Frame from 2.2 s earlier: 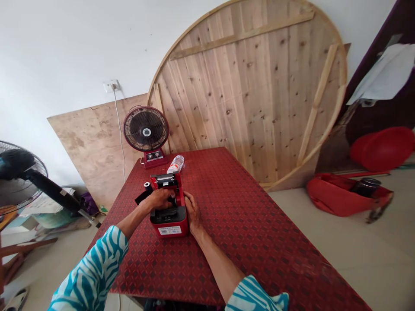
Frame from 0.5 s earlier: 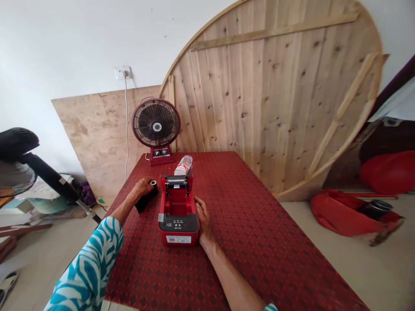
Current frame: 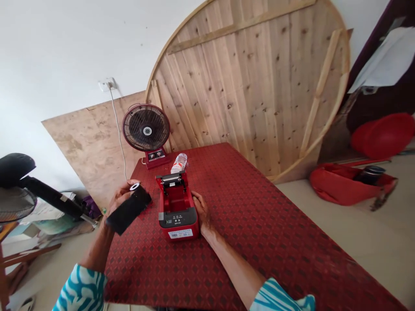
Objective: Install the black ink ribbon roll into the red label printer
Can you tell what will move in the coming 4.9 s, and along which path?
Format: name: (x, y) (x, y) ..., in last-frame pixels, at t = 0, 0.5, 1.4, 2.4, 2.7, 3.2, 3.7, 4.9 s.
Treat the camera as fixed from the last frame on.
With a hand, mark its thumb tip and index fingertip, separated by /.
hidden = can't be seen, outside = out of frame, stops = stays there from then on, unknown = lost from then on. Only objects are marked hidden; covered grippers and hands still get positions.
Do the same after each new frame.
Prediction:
black ink ribbon roll with long tail: (139, 195) (175, 198) (178, 205) stops
left hand: (139, 191)/(141, 184) (178, 203)/(181, 198) (178, 210)/(179, 213) (179, 234)/(184, 228) (161, 212)/(163, 203) (165, 206)/(162, 193) (161, 215)/(162, 199) (164, 207)/(164, 194)
right hand: (194, 197)/(190, 192) (194, 197)/(189, 191) (195, 197)/(190, 192) (191, 180)/(185, 186) (189, 195)/(189, 188) (190, 197)/(188, 187) (195, 197)/(191, 192) unknown

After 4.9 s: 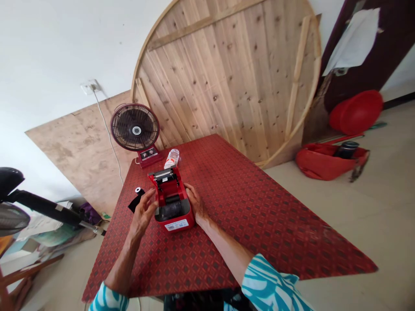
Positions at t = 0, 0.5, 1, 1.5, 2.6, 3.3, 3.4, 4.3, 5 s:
black ink ribbon roll with long tail: (172, 200) (172, 198) (167, 192) (147, 185) (150, 189) stops
black ink ribbon roll with short tail: (139, 194) (139, 194) (139, 194) hidden (137, 194) (171, 197) (171, 197) (173, 199) (165, 197)
left hand: (159, 203)/(158, 191) (175, 199)/(177, 196) (166, 195)/(170, 183) (148, 185)/(147, 178) (136, 195)/(137, 188) (172, 198)/(176, 196) (172, 198)/(177, 198) (171, 207)/(174, 206) (174, 225)/(177, 219)

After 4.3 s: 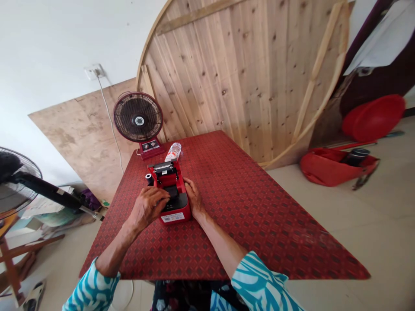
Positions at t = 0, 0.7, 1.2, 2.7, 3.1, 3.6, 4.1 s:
left hand: (168, 200)/(171, 199) (170, 217)/(173, 212) (152, 195)/(153, 187) (155, 202)/(155, 187) stops
right hand: (186, 183)/(182, 178) (183, 162)/(177, 166) (181, 183)/(181, 176) (186, 184)/(183, 179) stops

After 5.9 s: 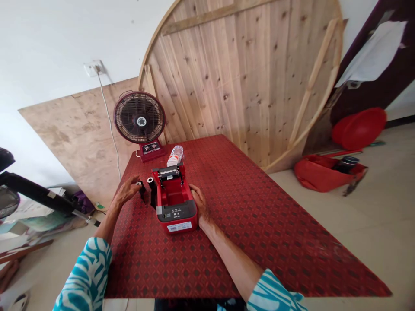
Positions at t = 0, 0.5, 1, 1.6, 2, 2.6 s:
black ink ribbon roll with long tail: (152, 184) (149, 181) (170, 190) (174, 195) (177, 201) (178, 202)
left hand: (140, 185)/(140, 178) (145, 182)/(145, 178) (166, 195)/(167, 182) (175, 196)/(179, 195) (174, 211)/(174, 199) (179, 221)/(180, 222)

